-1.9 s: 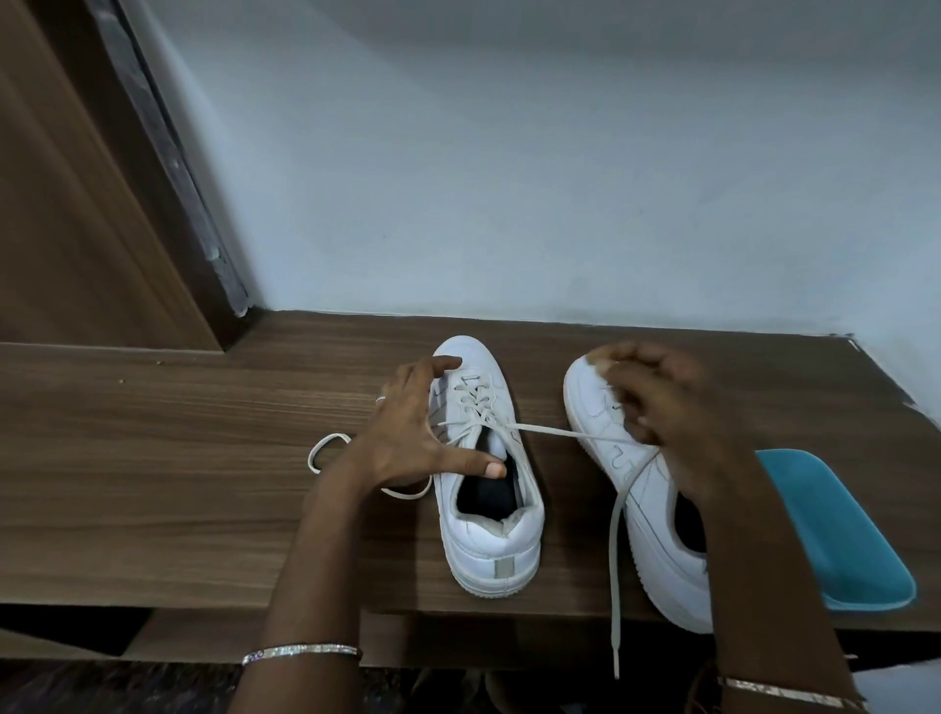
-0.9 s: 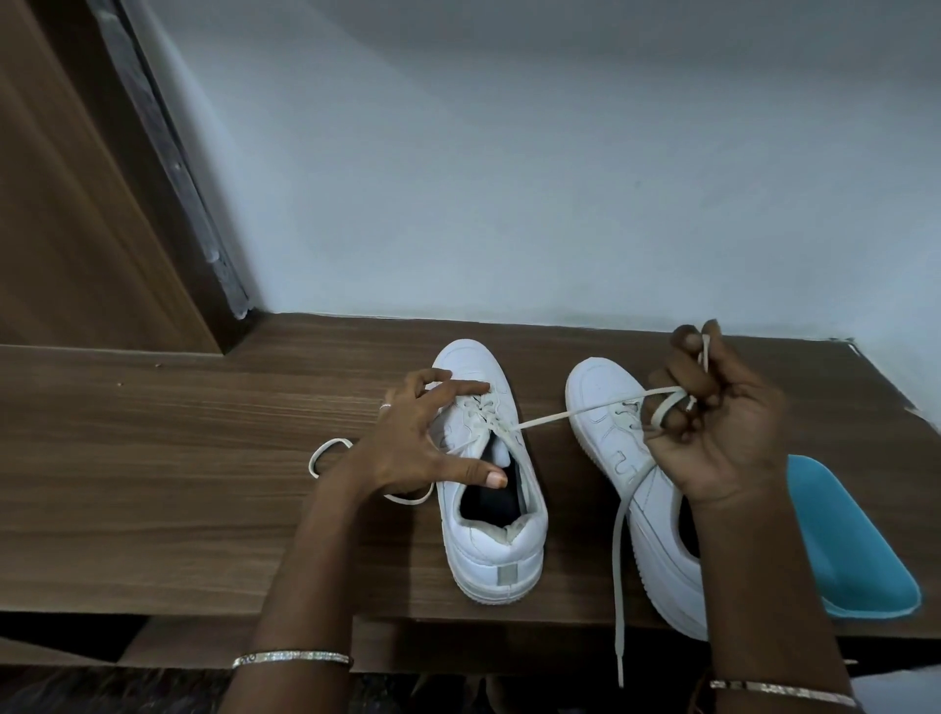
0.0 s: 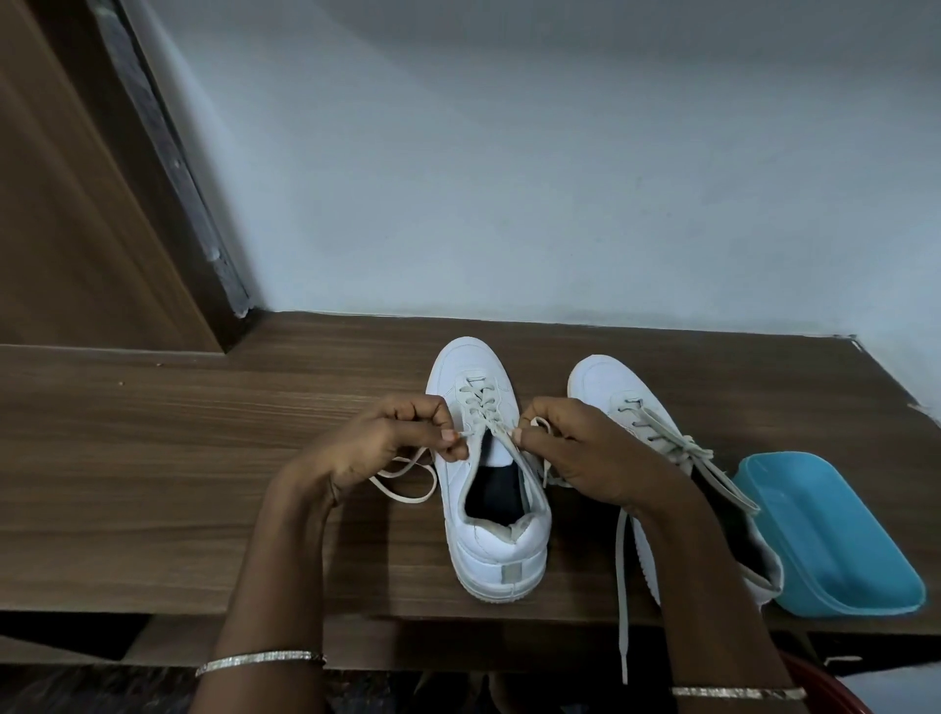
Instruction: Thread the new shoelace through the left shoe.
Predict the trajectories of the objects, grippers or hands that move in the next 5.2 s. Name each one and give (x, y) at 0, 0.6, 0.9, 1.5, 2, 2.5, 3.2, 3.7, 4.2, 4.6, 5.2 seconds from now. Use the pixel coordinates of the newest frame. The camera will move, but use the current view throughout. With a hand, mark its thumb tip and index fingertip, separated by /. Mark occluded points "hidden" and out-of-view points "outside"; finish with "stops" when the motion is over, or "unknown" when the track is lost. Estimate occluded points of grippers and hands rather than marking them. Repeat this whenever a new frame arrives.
white shoelace: (491, 425) (490, 422) (491, 418) (505, 407) (478, 413) (481, 421) (493, 418) (497, 412) (496, 407) (503, 419) (490, 419)
left hand: (458, 442)/(454, 444) (462, 358)/(445, 415) (463, 351)/(468, 392) (489, 366)/(507, 378) (450, 366)/(473, 379) (447, 388)/(472, 389) (513, 413)/(507, 392) (496, 398)/(492, 395) (489, 399)/(477, 384) (492, 399)/(487, 391) (462, 373)/(452, 365)
right hand: (515, 427)/(524, 446) (517, 415)/(538, 443) (521, 396)/(537, 416) (517, 428)/(486, 427) (488, 426)/(485, 431) (496, 397)/(500, 402) (540, 360)/(540, 348) (584, 348)/(593, 343) (726, 329)/(731, 321) (626, 355)/(629, 351) (509, 405)/(507, 397)

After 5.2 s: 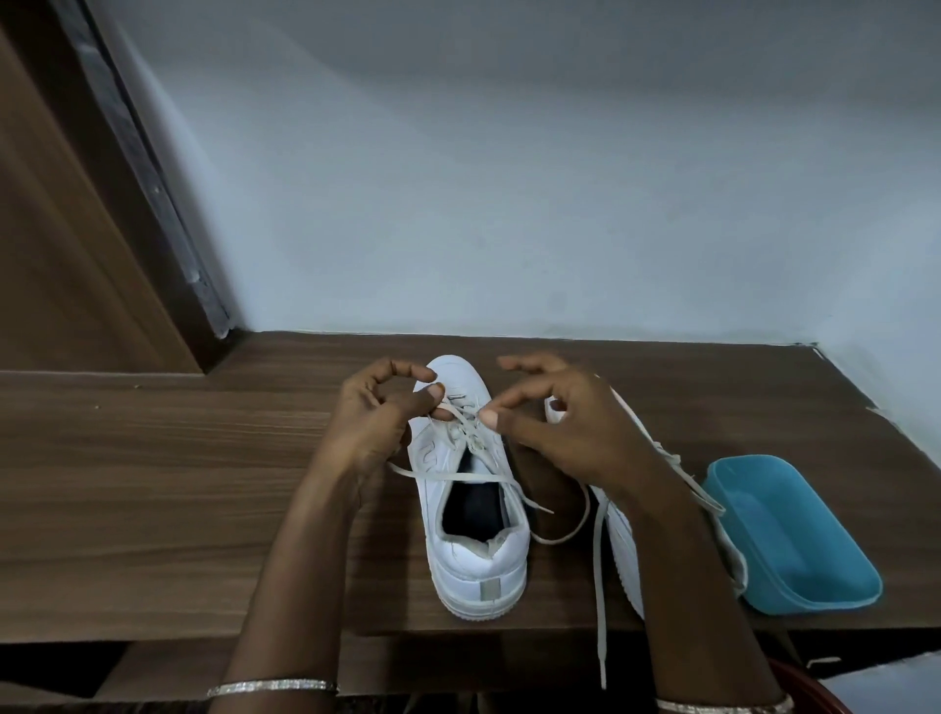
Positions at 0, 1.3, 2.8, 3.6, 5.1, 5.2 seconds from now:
left hand: (439, 386)/(429, 379) (448, 413)/(451, 420) (453, 449)/(460, 426) (458, 468)/(452, 451) (461, 445)/(450, 452) (460, 432)/(450, 452)
right hand: (483, 416)/(482, 408) (611, 326)/(627, 362) (471, 464)/(497, 459) (485, 426)/(489, 432) (503, 454)/(510, 464) (508, 446)/(508, 461)

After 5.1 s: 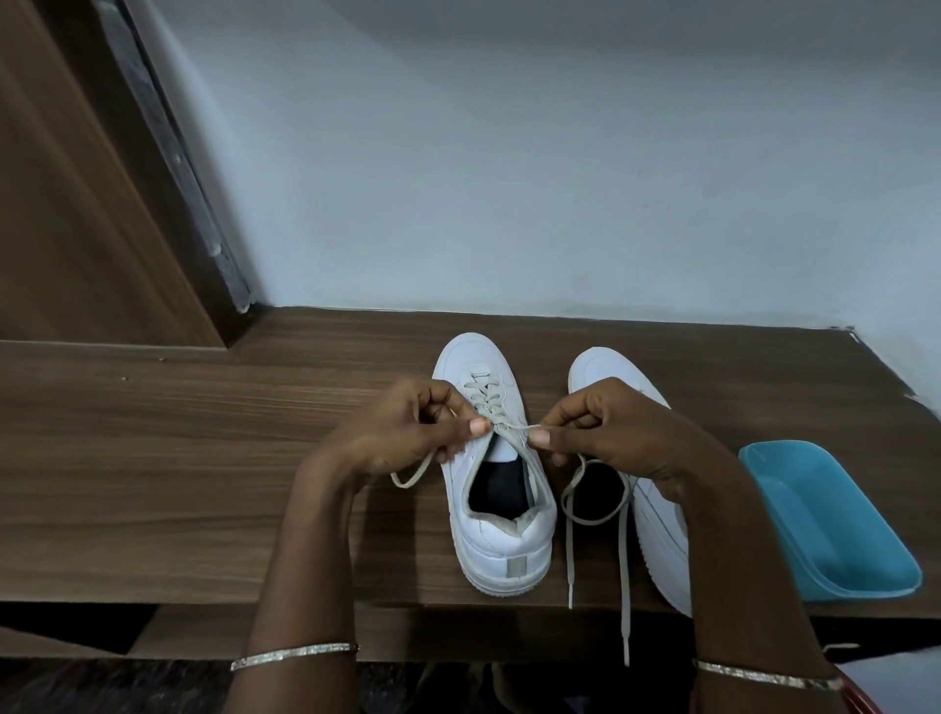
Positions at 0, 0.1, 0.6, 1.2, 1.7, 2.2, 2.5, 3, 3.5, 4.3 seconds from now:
white shoelace: (498, 421) (498, 421) (491, 416) (492, 408) (500, 409) (500, 409) (499, 409) (502, 400) stops
left hand: (487, 424)/(475, 431) (487, 410)/(475, 431) (466, 400)/(457, 430) (459, 347)/(475, 381) (486, 378)/(505, 371) (488, 387)/(496, 379) (493, 385)/(492, 380) (499, 388)/(491, 375) (495, 381)/(479, 379) (495, 390)/(496, 364)
right hand: (529, 434)/(536, 444) (534, 425)/(534, 441) (545, 415)/(537, 424) (541, 352)/(519, 362) (512, 369)/(494, 355) (536, 340)/(521, 349) (526, 368)/(521, 353) (492, 375)/(498, 367) (506, 392)/(490, 376) (506, 364)/(501, 370)

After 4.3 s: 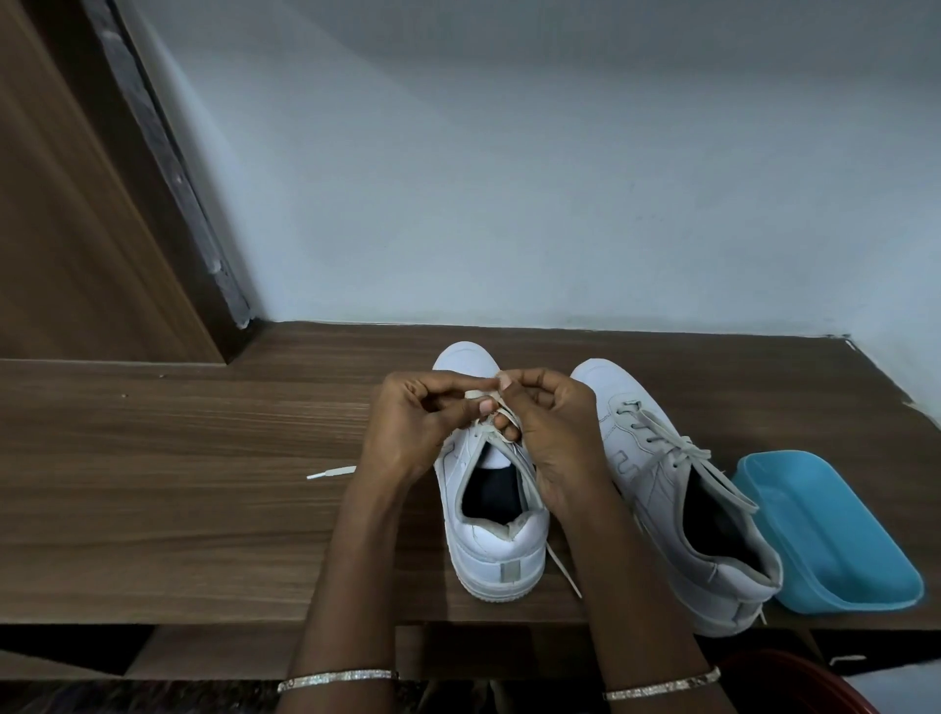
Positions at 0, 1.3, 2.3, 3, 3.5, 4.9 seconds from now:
left hand: (492, 404)/(493, 378) (479, 398)/(498, 399) (476, 396)/(479, 389) (430, 405)/(418, 402) (419, 405)/(392, 405) (441, 427)/(444, 420)
right hand: (503, 378)/(499, 383) (512, 408)/(512, 371) (478, 411)/(497, 406) (541, 415)/(540, 427) (546, 433)/(545, 440) (532, 438)/(535, 439)

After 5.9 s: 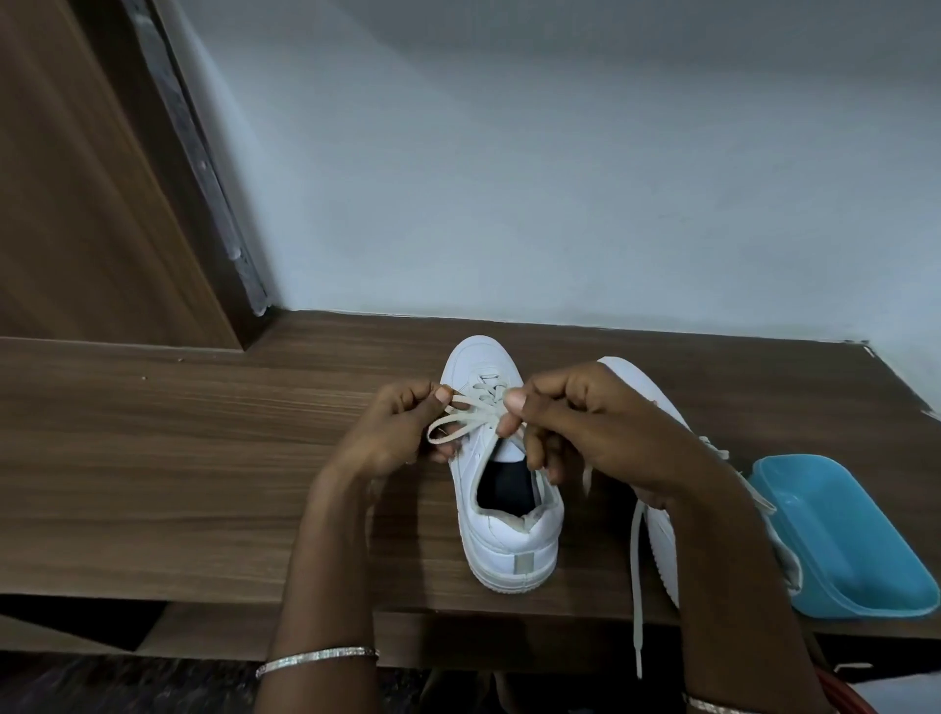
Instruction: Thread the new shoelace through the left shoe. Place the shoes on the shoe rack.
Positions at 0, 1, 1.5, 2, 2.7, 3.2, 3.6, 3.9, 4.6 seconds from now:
white sneaker (left shoe): (500, 467) (500, 467) (500, 467) (497, 475) (494, 483) (496, 493) (498, 498) (500, 474) (560, 363)
white sneaker (right shoe): (669, 508) (669, 508) (669, 508) (669, 508) (669, 508) (707, 509) (698, 511) (677, 487) (652, 368)
left hand: (447, 391)/(464, 415) (470, 404)/(480, 411) (459, 461)/(448, 470) (480, 545)/(477, 504) (515, 588)/(506, 538) (519, 587)/(505, 530) (532, 608)/(517, 521) (515, 572)/(523, 510) (576, 459)/(585, 427)
right hand: (509, 392)/(505, 433) (536, 466)/(554, 466) (570, 423)/(583, 424) (539, 581)/(530, 500) (557, 600)/(566, 562) (729, 614)/(707, 592) (740, 646)/(744, 560) (695, 570)/(708, 525) (617, 416)/(625, 399)

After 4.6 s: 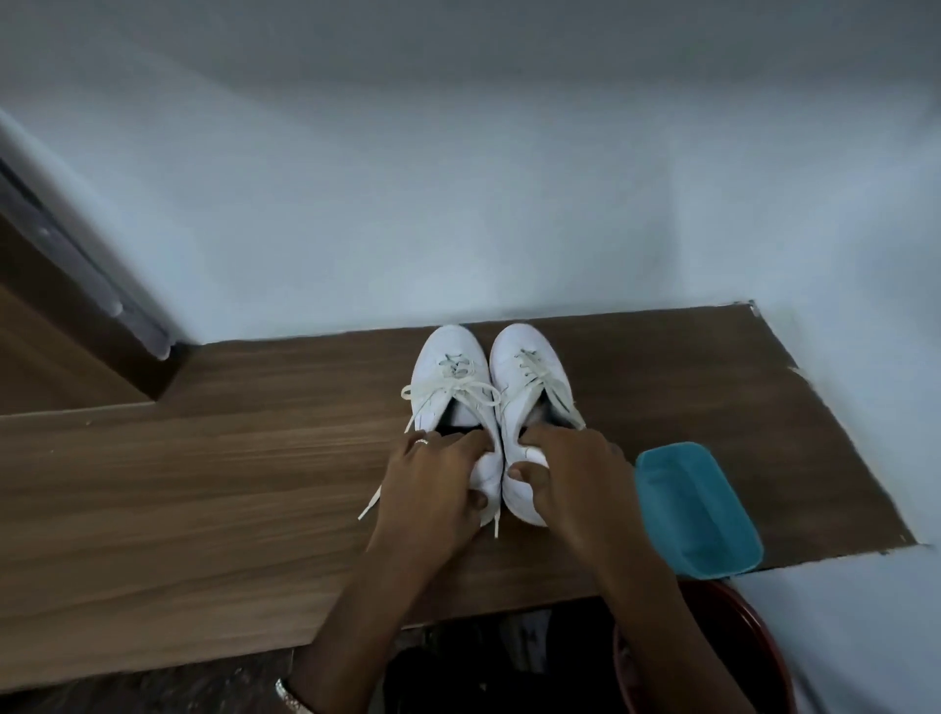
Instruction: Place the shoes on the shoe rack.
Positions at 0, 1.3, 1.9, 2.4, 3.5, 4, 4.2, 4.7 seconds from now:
white sneaker (left shoe): (454, 415) outside outside outside outside stops
white sneaker (right shoe): (534, 412) hidden outside outside outside stops
blue plastic tub: (697, 509) (697, 509) (697, 509) (697, 509) (697, 509) (697, 509) (693, 506) (801, 475)

